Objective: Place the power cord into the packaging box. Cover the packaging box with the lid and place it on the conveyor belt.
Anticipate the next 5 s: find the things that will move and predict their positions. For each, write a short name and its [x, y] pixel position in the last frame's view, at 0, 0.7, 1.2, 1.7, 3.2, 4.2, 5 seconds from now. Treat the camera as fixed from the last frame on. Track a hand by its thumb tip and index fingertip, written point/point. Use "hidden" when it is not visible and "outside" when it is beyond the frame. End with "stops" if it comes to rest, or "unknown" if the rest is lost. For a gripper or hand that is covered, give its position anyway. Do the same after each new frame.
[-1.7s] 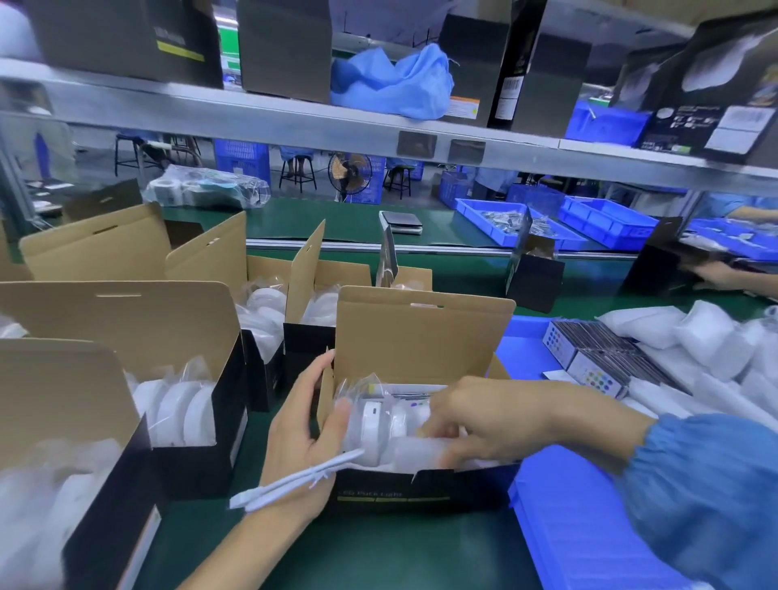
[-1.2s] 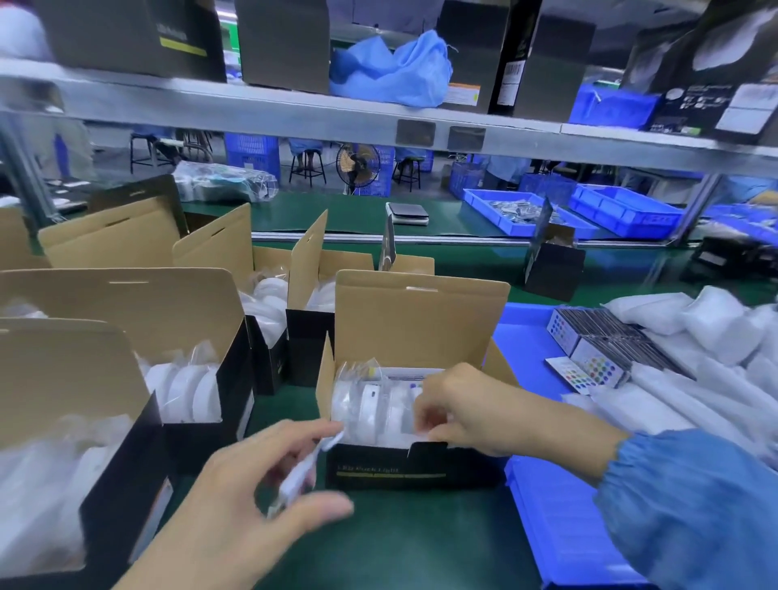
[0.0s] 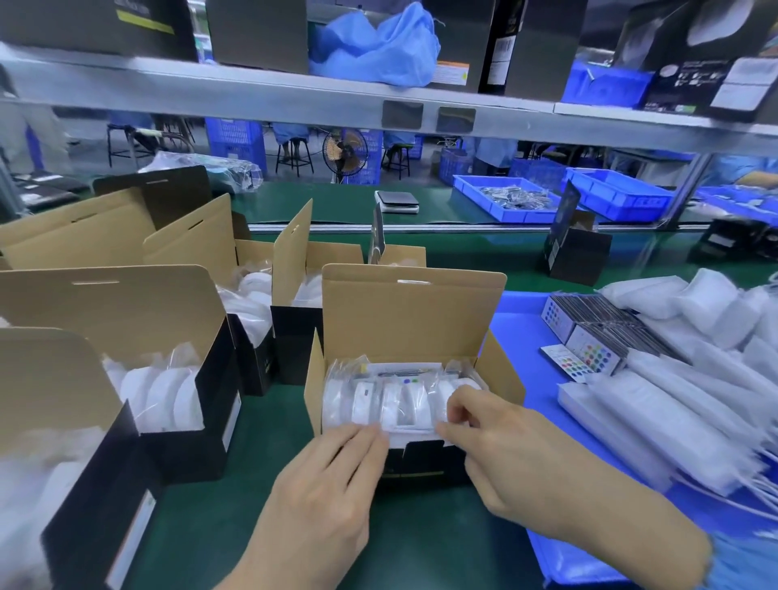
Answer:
white power cord with foam sleeve: [411, 438] [441, 425] [441, 425] [441, 425] [441, 425] [441, 425] hidden
left hand: [350, 457]/[374, 441] [367, 419]/[321, 345] [415, 433]/[383, 409] [417, 428]/[379, 359] [374, 430]/[352, 389] [376, 413]/[374, 362] [378, 428]/[382, 387]
right hand: [469, 447]/[449, 444] [482, 412]/[496, 352] [454, 443]/[458, 387] [471, 417]/[463, 379] [504, 397]/[535, 412] [475, 403]/[457, 367] [476, 417]/[450, 382]

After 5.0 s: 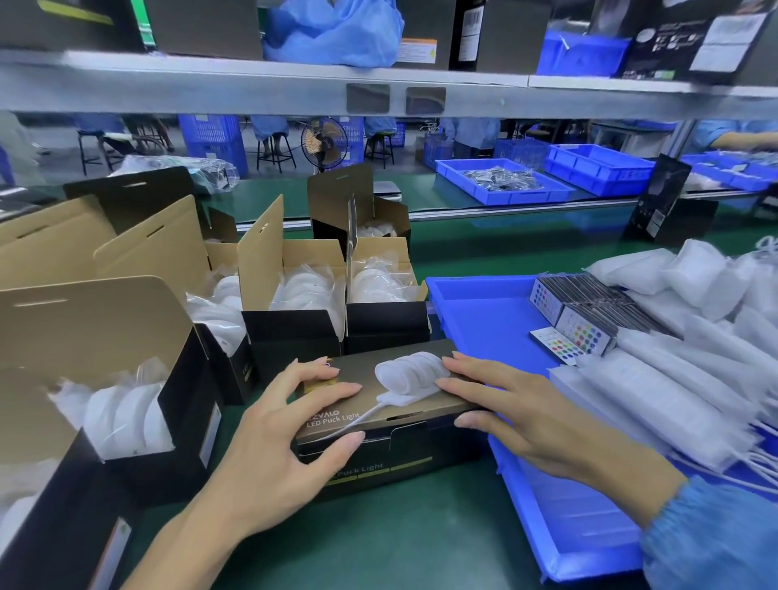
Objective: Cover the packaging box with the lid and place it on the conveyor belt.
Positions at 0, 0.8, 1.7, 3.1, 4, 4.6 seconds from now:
black LED puck light box: [389, 420] [393, 419] [386, 412] [385, 422] [537, 297] [513, 268]
left hand: [359, 434]/[362, 389] [370, 441]/[373, 400] [365, 427]/[367, 406] [358, 445]/[359, 421] [468, 424]/[477, 419] [490, 435]/[483, 439]
right hand: [462, 413]/[435, 377] [454, 436]/[439, 387] [426, 414]/[421, 419] [389, 471]/[349, 380] [559, 352]/[545, 244] [507, 283]/[503, 223]

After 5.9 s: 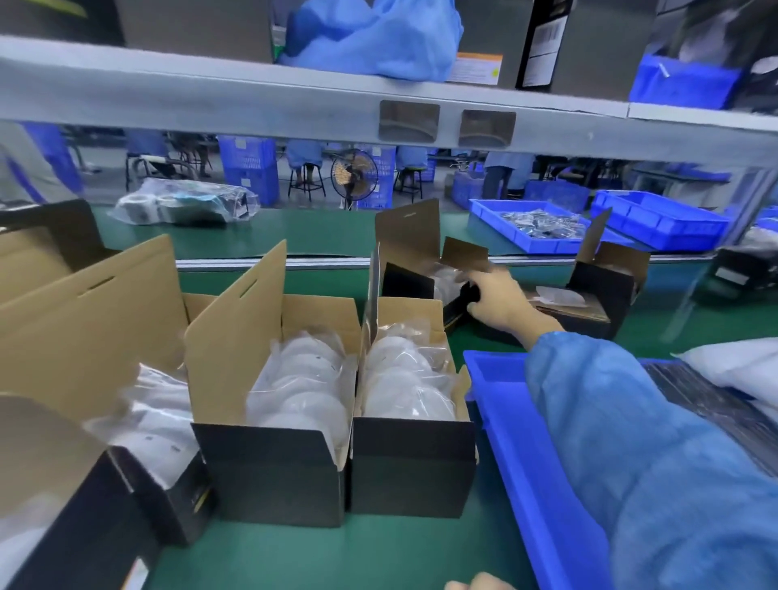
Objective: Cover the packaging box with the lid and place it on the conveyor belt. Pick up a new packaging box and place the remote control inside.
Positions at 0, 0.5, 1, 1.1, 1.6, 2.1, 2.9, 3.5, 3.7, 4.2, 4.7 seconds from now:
black LED puck light box: hidden hidden hidden [629, 324] hidden outside outside outside outside outside outside
small remote with colored buttons: [698, 467] [698, 467] [698, 467] [698, 467] [698, 467] [698, 467] [698, 467] [671, 460] [678, 437] [598, 427] [597, 480]
small remote with colored buttons: [654, 486] [654, 486] [654, 486] [654, 486] [654, 486] [654, 486] [654, 486] [654, 486] [654, 486] [654, 486] [629, 530]

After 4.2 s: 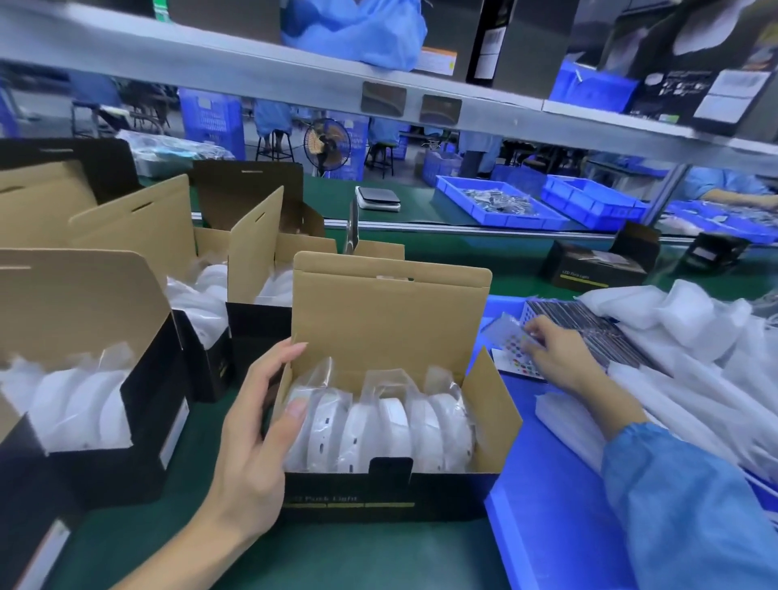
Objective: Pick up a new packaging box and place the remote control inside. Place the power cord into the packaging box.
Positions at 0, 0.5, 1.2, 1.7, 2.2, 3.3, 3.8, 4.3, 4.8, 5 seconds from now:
black LED puck light box: [387, 444] [388, 444] [365, 439] [365, 438] [368, 431] stops
small remote with colored buttons: [511, 336] [504, 363] [311, 380] [316, 373] hidden hidden hidden hidden hidden hidden
small remote with colored buttons: [517, 362] [519, 390] [321, 381] [331, 378] hidden hidden hidden hidden hidden hidden
white power cord with foam sleeve: [571, 428] [571, 428] [571, 428] [571, 428] hidden [586, 431] [564, 427] [554, 447] [636, 220] [516, 284]
left hand: [304, 396]/[314, 343] [302, 395]/[311, 345] [283, 386]/[288, 338] [286, 385]/[288, 336] [290, 388]/[289, 337] stops
right hand: [527, 340]/[525, 335] [505, 372]/[513, 372] [322, 365]/[326, 362] [330, 361]/[327, 357] [419, 356]/[409, 366] [568, 413]/[553, 391] [566, 394]/[524, 396] [586, 452]/[552, 458] [699, 196]/[678, 198] [530, 271]/[527, 245]

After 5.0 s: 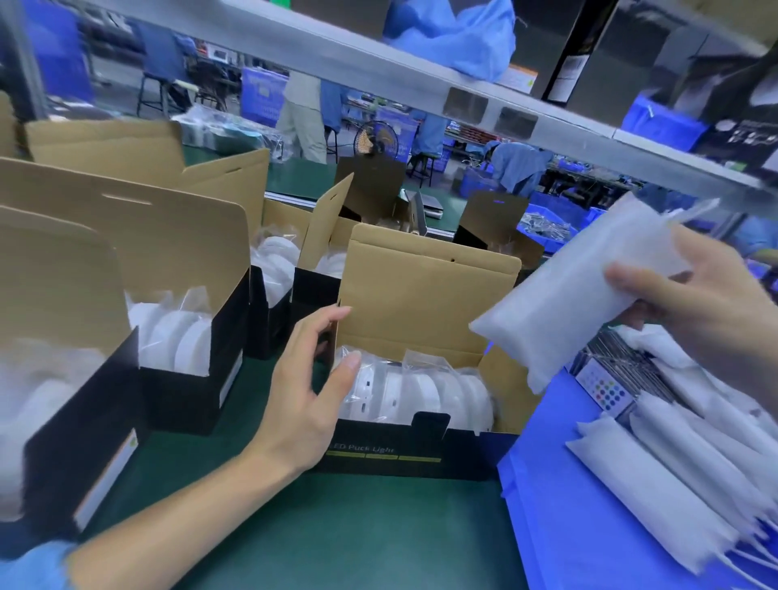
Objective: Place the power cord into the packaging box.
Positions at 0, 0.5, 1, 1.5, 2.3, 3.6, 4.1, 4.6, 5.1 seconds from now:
black LED puck light box: [416, 405] [417, 408] [415, 410] [406, 414] [416, 413] stops
white power cord with foam sleeve: [581, 290] [463, 377] [448, 398] [400, 418] [425, 421] [425, 421] [425, 421] [415, 423] [413, 423]
left hand: [357, 352]/[356, 309] [357, 355]/[358, 313] [345, 355]/[348, 310] [346, 360]/[347, 312] [348, 351]/[347, 310] [354, 403]/[376, 363] [390, 399]/[379, 376] [372, 394]/[394, 380] [424, 414]/[377, 269]
right hand: [606, 275]/[599, 255] [429, 376]/[405, 345] [421, 401]/[394, 354] [404, 422]/[389, 409] [427, 362]/[423, 363] [485, 407]/[506, 344] [447, 408]/[440, 356] [431, 411]/[437, 426] [431, 416]/[424, 411]

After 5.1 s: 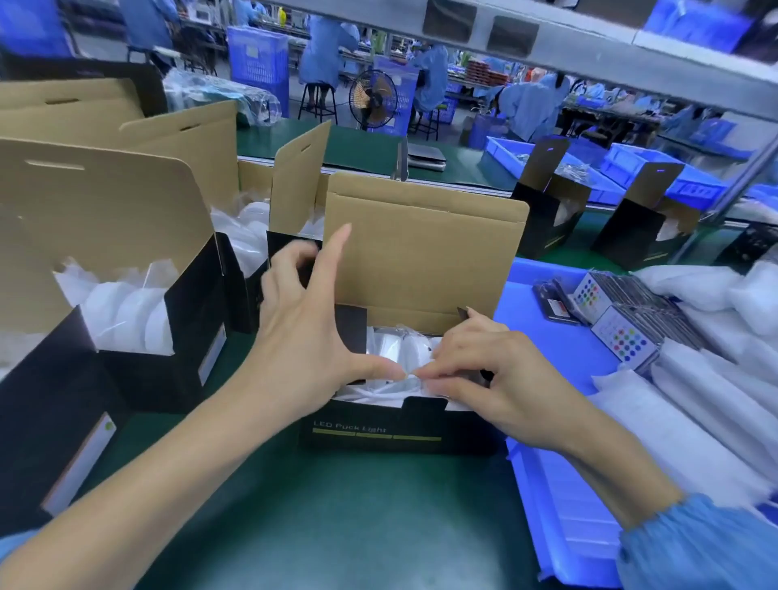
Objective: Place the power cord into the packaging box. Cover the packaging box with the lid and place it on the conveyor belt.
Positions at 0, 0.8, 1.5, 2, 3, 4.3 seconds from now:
black LED puck light box: [407, 383] [415, 379] [420, 396] [415, 393] [407, 390] [399, 391]
white power cord with foam sleeve: [395, 392] [413, 401] [413, 401] [413, 401] hidden hidden
left hand: [412, 380]/[351, 224] [402, 374]/[324, 231] [368, 417]/[387, 349] [366, 377]/[379, 328] [378, 411]/[393, 373] [348, 374]/[370, 328]
right hand: [422, 381]/[415, 377] [463, 354]/[502, 275] [544, 393]/[478, 344] [493, 378]/[478, 335] [453, 405]/[441, 374] [401, 443]/[373, 325]

